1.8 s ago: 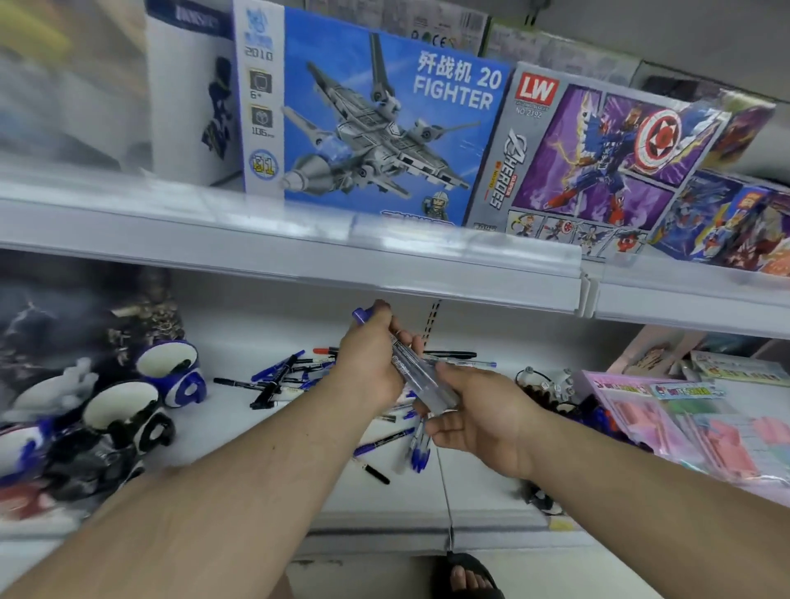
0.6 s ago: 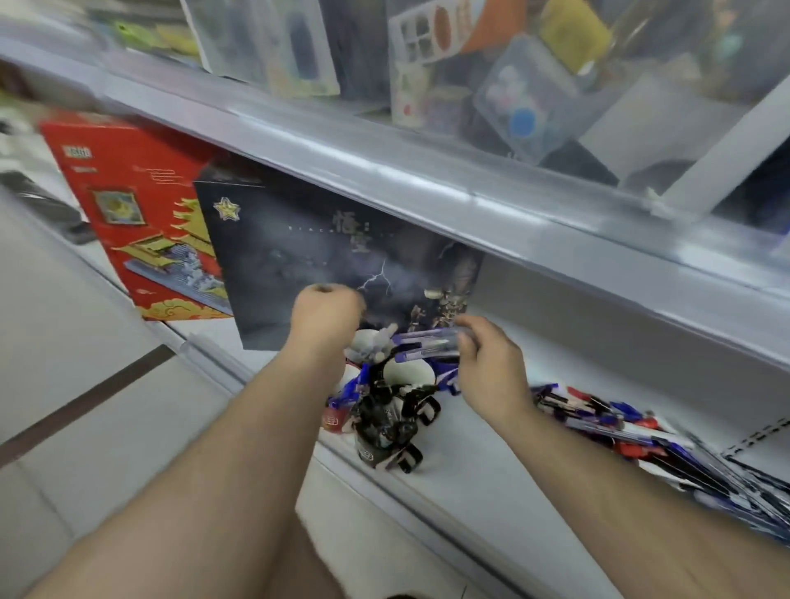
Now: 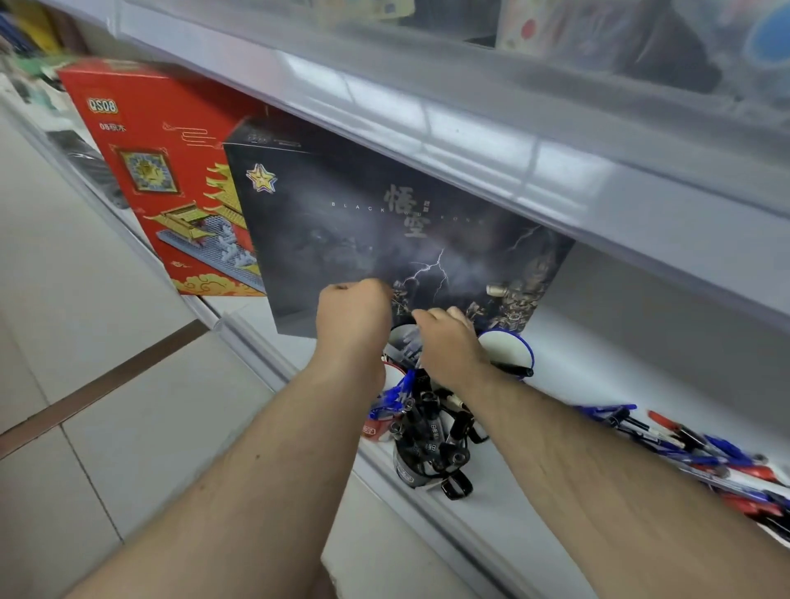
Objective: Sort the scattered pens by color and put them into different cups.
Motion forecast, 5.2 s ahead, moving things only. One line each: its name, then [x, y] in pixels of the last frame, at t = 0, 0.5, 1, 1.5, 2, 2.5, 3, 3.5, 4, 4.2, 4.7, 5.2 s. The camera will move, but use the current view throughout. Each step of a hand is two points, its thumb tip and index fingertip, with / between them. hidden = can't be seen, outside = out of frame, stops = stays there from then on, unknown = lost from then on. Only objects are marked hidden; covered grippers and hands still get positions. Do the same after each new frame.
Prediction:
thick red marker: hidden hidden [766, 520] [766, 520] [766, 520] [766, 520] [766, 520] [766, 520] [743, 554] [734, 567] outside outside
thick black marker: hidden hidden hidden hidden hidden hidden hidden hidden [690, 509] [686, 541] [661, 595] [789, 587]
left hand: [378, 302]/[368, 290] [446, 343]/[447, 335] [659, 578]/[670, 517] outside outside outside/[631, 576] outside [696, 595]/outside [670, 564]/[679, 581] [678, 591]/[680, 597] outside outside
right hand: [426, 342]/[415, 313] [443, 344]/[457, 298] outside/[742, 581] outside outside outside outside outside [701, 576]/[725, 483] [693, 585]/[713, 516] outside/[698, 588] outside

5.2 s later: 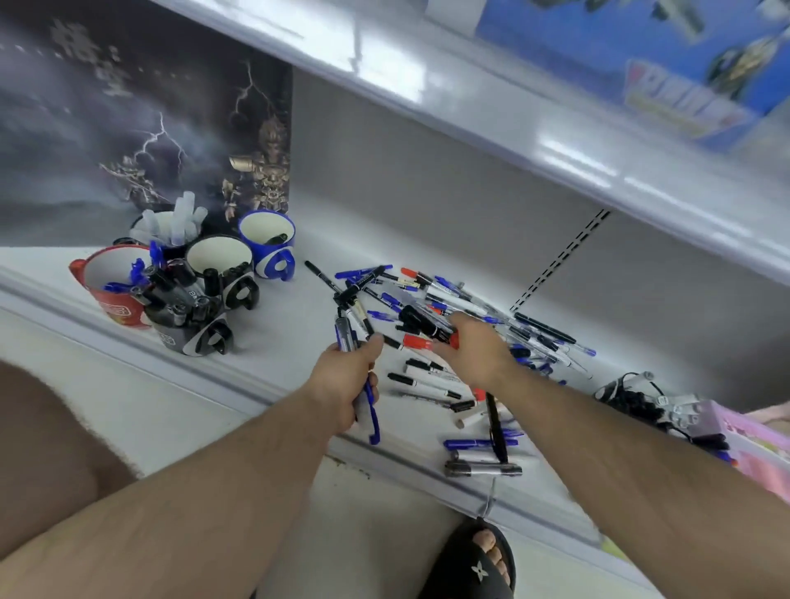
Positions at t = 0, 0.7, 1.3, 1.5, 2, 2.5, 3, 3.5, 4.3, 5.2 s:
bunch of blue ballpoint pens: [359, 378] [372, 357] [326, 320] [417, 381] [477, 408] [505, 421] [619, 457] [617, 443] [660, 467] [645, 462]
thick red marker: [454, 341] [560, 541] [551, 485] [511, 445] [557, 393] [664, 420] outside outside hidden hidden
thick black marker: [426, 325] [456, 412] [508, 378] [507, 356] [546, 371] [639, 398] outside outside outside outside
left hand: [382, 336]/[369, 352] [423, 304]/[443, 311] [356, 299]/[344, 296] [454, 377]/[460, 366] [519, 431]/[536, 404] [561, 415]/[549, 401] [656, 433]/[646, 433] [649, 415]/[636, 417] [702, 449]/[686, 442] [690, 443]/[672, 435]
right hand: [429, 341]/[445, 336] [428, 390]/[403, 403] [472, 364]/[461, 368] [474, 338]/[484, 288] [548, 288]/[615, 234] [686, 326]/[665, 340] outside outside outside [699, 508]/[746, 495]

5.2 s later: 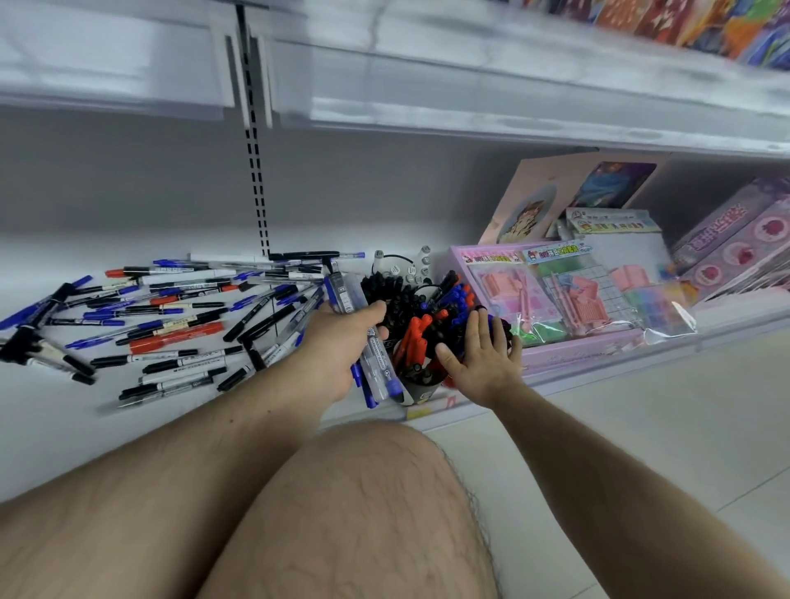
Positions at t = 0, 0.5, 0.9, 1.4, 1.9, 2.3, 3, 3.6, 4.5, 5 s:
bunch of blue ballpoint pens: [362, 340] [298, 345] [182, 339] outside outside outside outside outside hidden hidden
left hand: [383, 302]/[376, 301] [328, 308]/[329, 305] [198, 266]/[236, 285] outside outside outside unknown
right hand: [440, 345]/[474, 310] [362, 309]/[352, 321] [207, 367]/[221, 349] outside outside outside outside outside outside outside

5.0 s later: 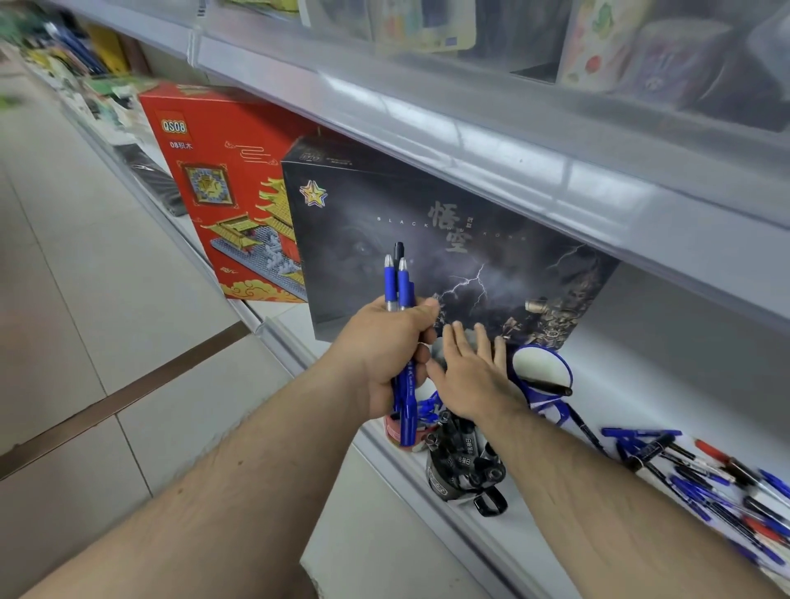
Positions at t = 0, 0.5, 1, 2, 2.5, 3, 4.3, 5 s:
bunch of blue ballpoint pens: [400, 350] [457, 347] [532, 416] [487, 421] [429, 365] [435, 361] [491, 375] [422, 389]
thin black marker with cream label: [401, 327] [462, 318] [548, 378] [688, 468] [512, 408] [499, 408] [503, 403] [503, 403]
thin blue double-ended marker: hidden [482, 360] [714, 415] outside [532, 464] [542, 466] [602, 556] [539, 486]
left hand: [438, 299]/[434, 307] [505, 311]/[512, 293] [609, 395]/[634, 380] [551, 408]/[566, 424] [456, 355]/[478, 347] [463, 346]/[481, 344] [393, 299]/[396, 319] [399, 315]/[401, 323]
right hand: [431, 354]/[447, 325] [526, 381]/[487, 402] outside/[782, 475] outside [559, 399]/[560, 393] [549, 402]/[538, 398] [542, 383]/[553, 426] [451, 361]/[457, 374]

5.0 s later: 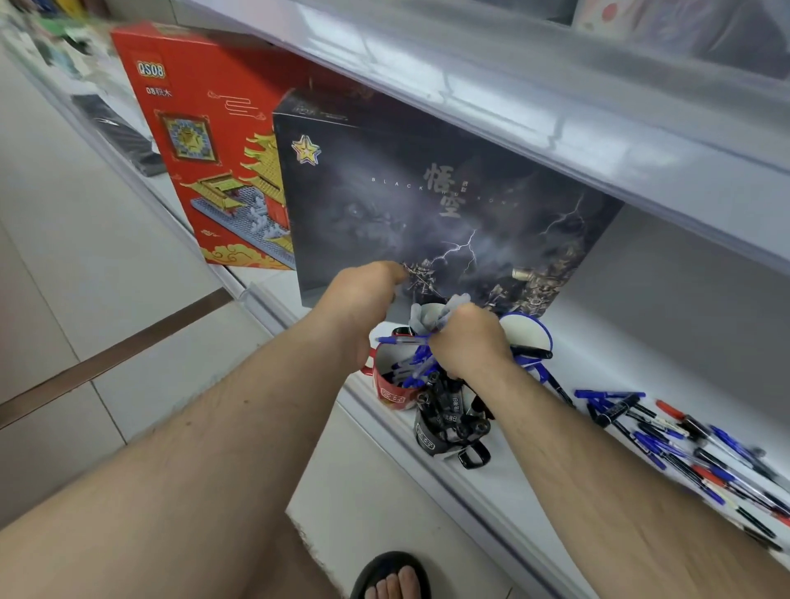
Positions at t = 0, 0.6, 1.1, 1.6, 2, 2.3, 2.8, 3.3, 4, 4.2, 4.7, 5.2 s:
thin blue double-ended marker: [524, 434] [490, 400] [653, 458] outside hidden outside outside hidden hidden hidden hidden hidden
left hand: [397, 273]/[397, 282] [440, 305]/[445, 312] [650, 459]/[671, 484] outside outside outside outside outside outside outside outside outside
right hand: [442, 323]/[448, 336] [469, 316]/[456, 322] outside/[704, 387] outside unknown

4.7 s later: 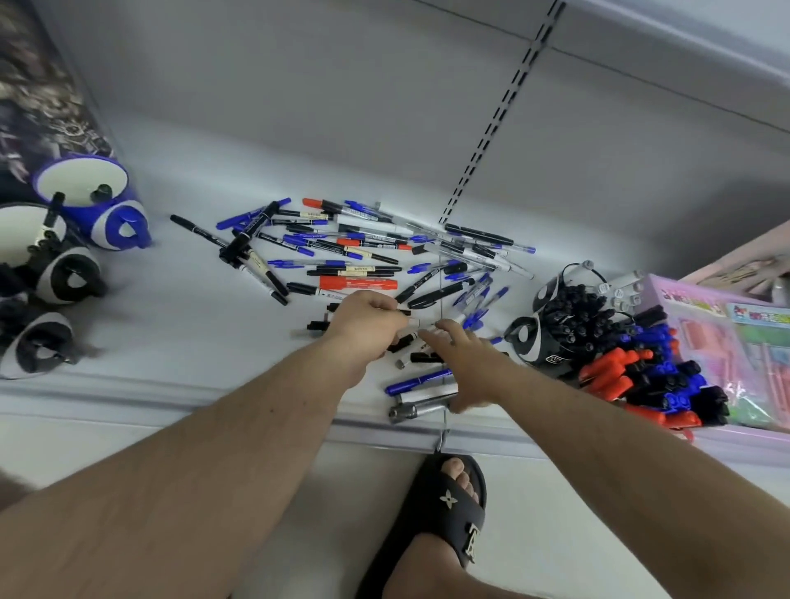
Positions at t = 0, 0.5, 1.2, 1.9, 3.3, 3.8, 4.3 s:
bunch of white and grey markers: [422, 403] [409, 384] [385, 372] [456, 272] [491, 364] [377, 441] [348, 385]
clear pen with blue cap: hidden hidden hidden [483, 403] [300, 348] hidden hidden
solid blue pen: [418, 382] [393, 371] [414, 316] [441, 249] [455, 340] hidden hidden
left hand: [406, 315]/[399, 304] [387, 325]/[383, 316] [359, 328]/[357, 320] [351, 328]/[357, 326] [353, 332]/[346, 368] [413, 381]/[442, 388] [376, 353]/[379, 343]
right hand: [455, 411]/[421, 329] [431, 389]/[415, 335] [405, 373]/[394, 350] [421, 278]/[434, 272] [428, 370]/[436, 358] [367, 453]/[344, 400] [410, 367]/[387, 315]

